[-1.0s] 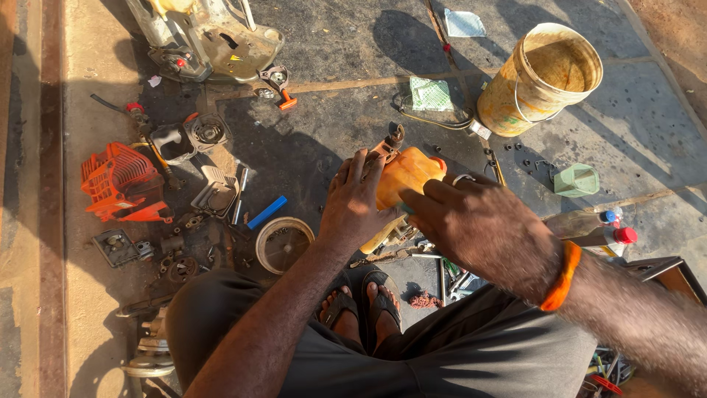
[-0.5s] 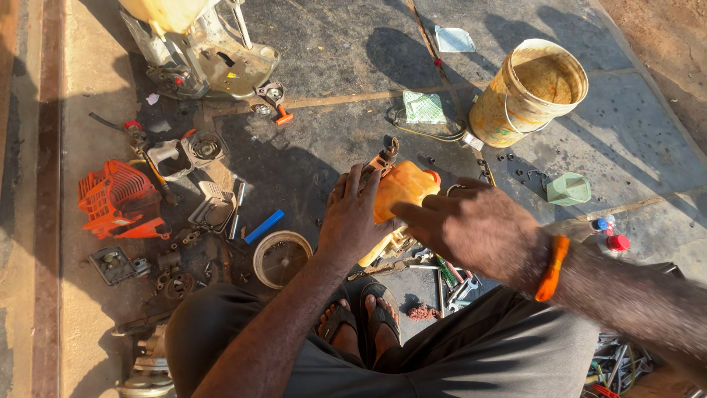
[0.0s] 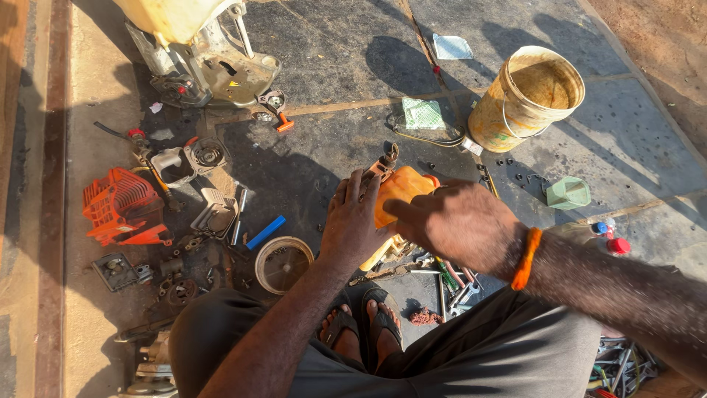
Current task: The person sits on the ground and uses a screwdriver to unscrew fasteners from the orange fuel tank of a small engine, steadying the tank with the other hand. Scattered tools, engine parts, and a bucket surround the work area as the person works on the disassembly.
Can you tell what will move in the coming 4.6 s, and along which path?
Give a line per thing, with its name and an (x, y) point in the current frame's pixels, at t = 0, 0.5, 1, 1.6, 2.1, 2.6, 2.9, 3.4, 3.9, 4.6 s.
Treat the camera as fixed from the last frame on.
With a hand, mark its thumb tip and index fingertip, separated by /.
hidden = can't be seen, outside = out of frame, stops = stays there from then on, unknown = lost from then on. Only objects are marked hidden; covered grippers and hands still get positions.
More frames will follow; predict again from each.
teal-handled T screwdriver: (402, 220) (402, 216) (415, 215) (408, 240) (411, 226) (418, 236) (420, 238) (421, 240) (423, 237) (416, 242)
left hand: (400, 227)/(374, 174) (398, 228)/(375, 174) (399, 230)/(371, 175) (401, 225)/(374, 174) (403, 222)/(374, 173) (399, 229)/(375, 175) (401, 226)/(373, 175) (405, 231)/(375, 172) (397, 228)/(375, 174) (381, 214)/(377, 164)
right hand: (396, 235)/(388, 206) (420, 235)/(405, 205) (439, 235)/(402, 217) (437, 233)/(400, 217) (424, 245)/(398, 218) (412, 264)/(375, 207) (413, 247)/(402, 210) (437, 250)/(400, 219) (426, 266)/(371, 208) (438, 247)/(400, 218)

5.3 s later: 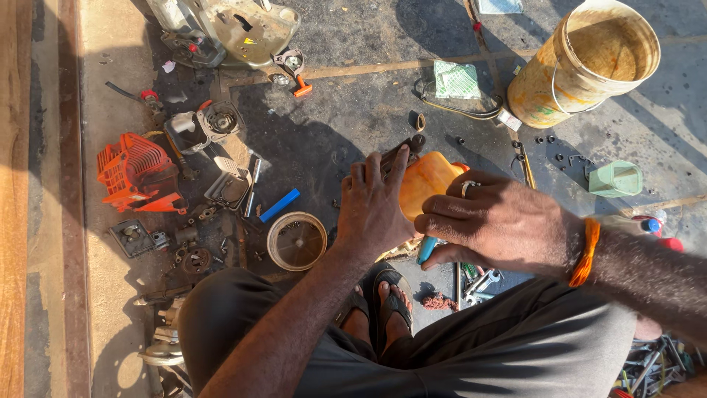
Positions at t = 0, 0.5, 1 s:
teal-handled T screwdriver: (429, 243) (422, 235) (431, 229)
left hand: (424, 225)/(399, 147) (437, 221)/(399, 144) (434, 211)/(398, 142)
right hand: (435, 273)/(423, 226) (405, 256)/(430, 225) (406, 253)/(434, 190)

